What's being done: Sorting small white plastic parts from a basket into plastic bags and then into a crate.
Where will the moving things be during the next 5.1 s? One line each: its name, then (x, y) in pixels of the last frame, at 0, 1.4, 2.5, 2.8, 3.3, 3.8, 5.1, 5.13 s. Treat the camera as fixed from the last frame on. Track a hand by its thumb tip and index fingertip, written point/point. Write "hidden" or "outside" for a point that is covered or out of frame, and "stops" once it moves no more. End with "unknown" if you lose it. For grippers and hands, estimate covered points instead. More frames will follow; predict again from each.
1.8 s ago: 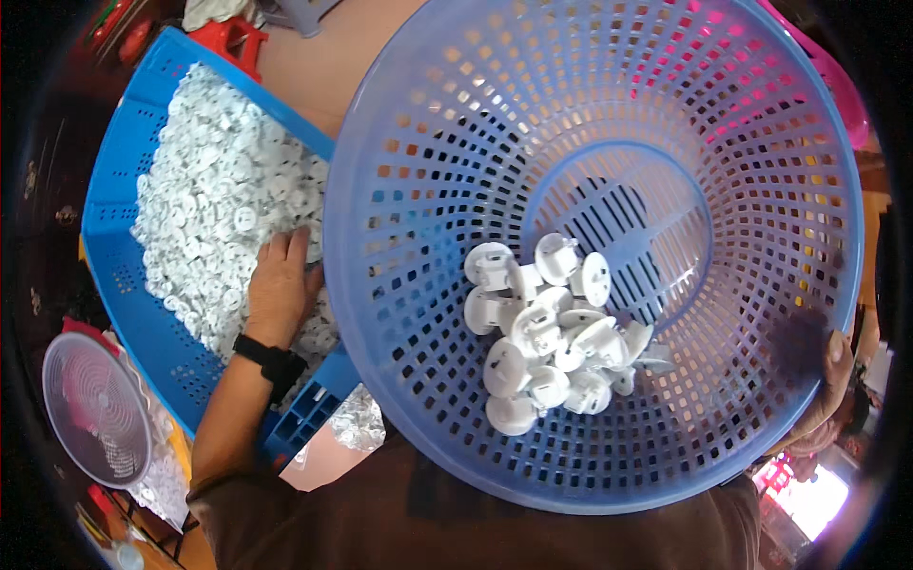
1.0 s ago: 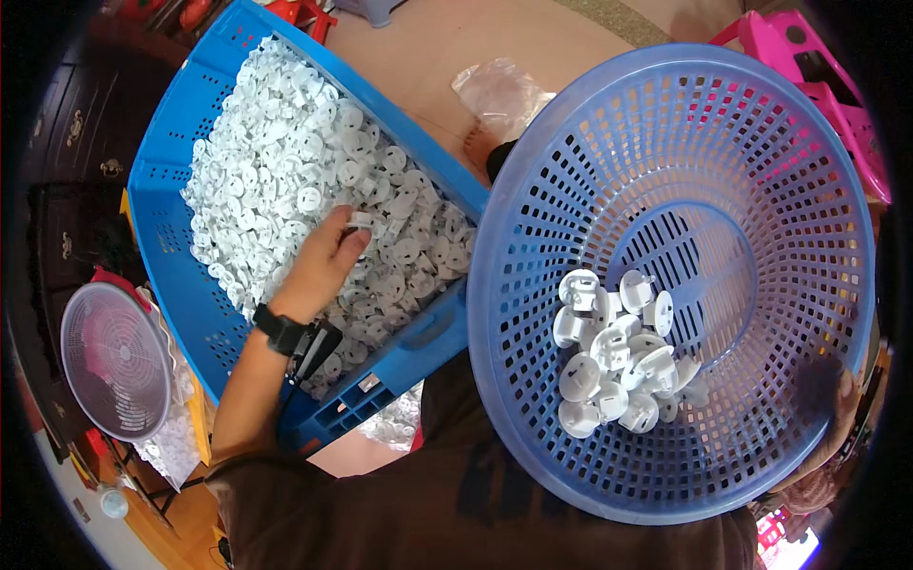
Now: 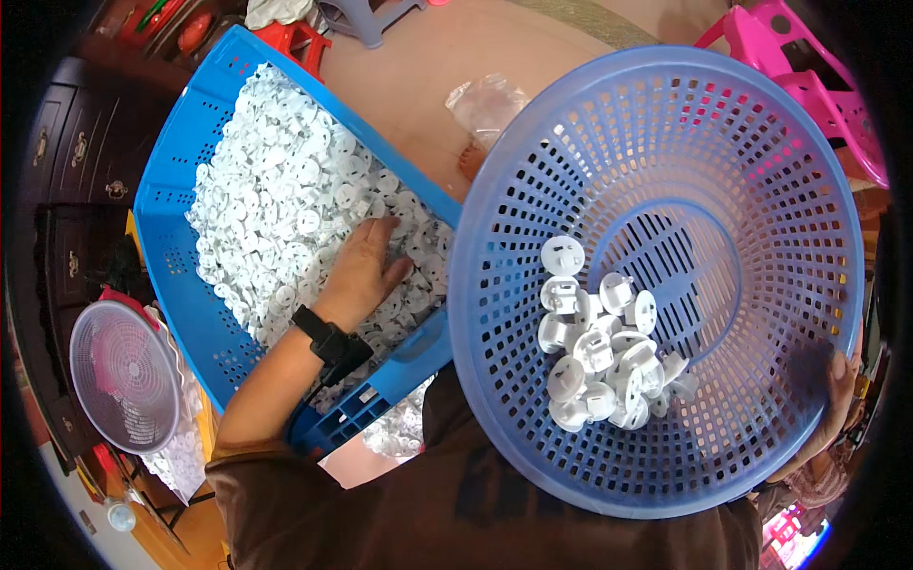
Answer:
left hand: (395, 267)/(388, 225) (322, 214)/(356, 193) (398, 261)/(408, 241) (409, 267)/(410, 244) (406, 269)/(399, 244) (381, 256)/(377, 234) (388, 252)/(382, 232) (391, 252)/(383, 231)

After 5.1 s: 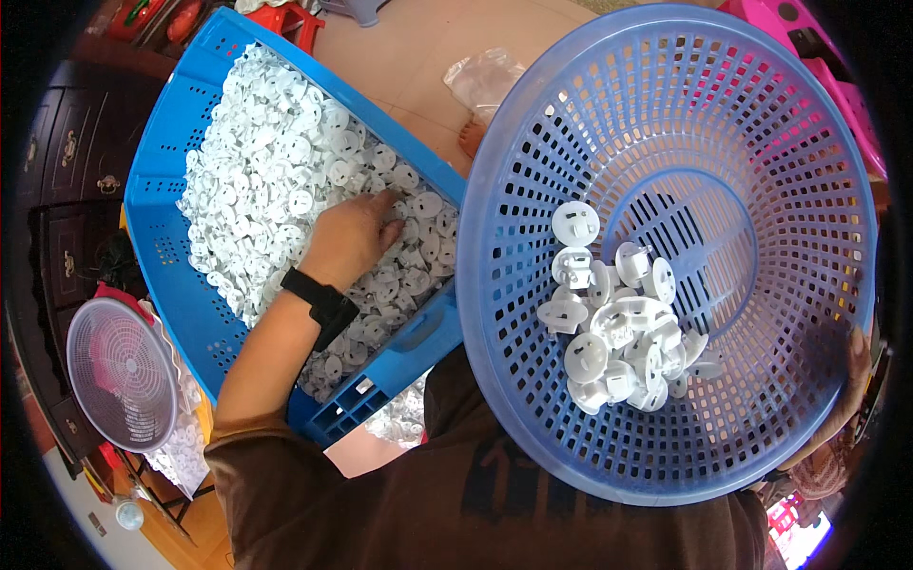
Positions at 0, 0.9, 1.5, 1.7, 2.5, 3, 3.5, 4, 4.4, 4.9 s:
handful of white plastic parts: hidden hidden hidden hidden (382, 268) (353, 256) (673, 380) hidden hidden hidden
left hand: (397, 224)/(390, 202) (547, 311)/(530, 246) (392, 257)/(399, 227) (399, 265)/(405, 228) (381, 254)/(389, 244) (340, 224)/(359, 233) (625, 413)/(490, 106) (411, 255)/(410, 220) (415, 243)/(410, 219) (411, 237)/(406, 217)
right hand: (821, 389)/(828, 312) (790, 390)/(836, 314) (807, 409)/(842, 335) (797, 412)/(847, 333) (822, 382)/(853, 317) (812, 376)/(848, 307) (856, 361)/(846, 295) (836, 377)/(844, 322) (763, 467)/(847, 324) (816, 386)/(843, 316)

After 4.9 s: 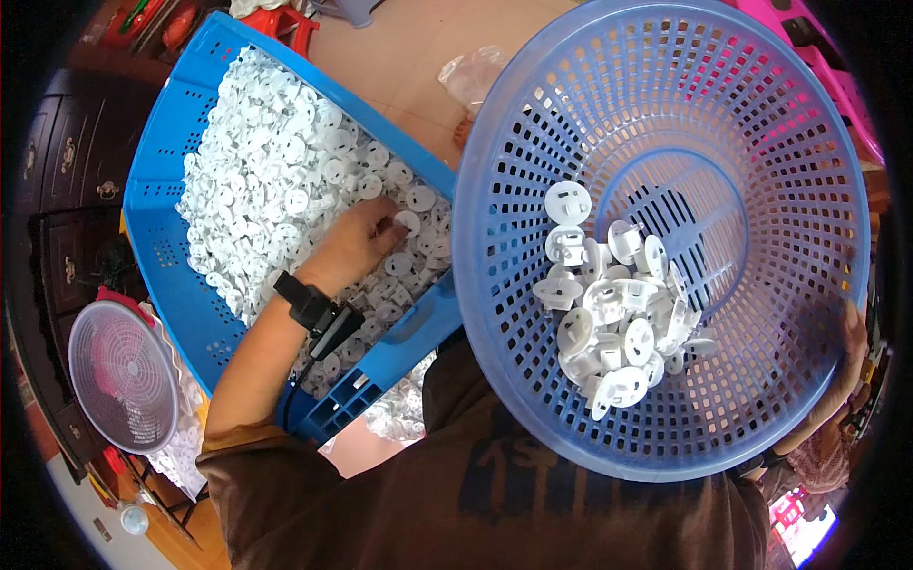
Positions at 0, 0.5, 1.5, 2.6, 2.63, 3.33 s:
handful of white plastic parts: (405, 224) (413, 222) (394, 202) hidden hidden hidden
left hand: (404, 233)/(398, 214) (409, 237)/(405, 211) (386, 198)/(398, 159) (404, 269)/(407, 241) (404, 267)/(405, 240) (362, 212)/(378, 234)
right hand: (818, 373)/(844, 299) (809, 362)/(842, 280) (835, 382)/(848, 295) (830, 356)/(846, 298) (832, 357)/(847, 300) (785, 410)/(845, 302)

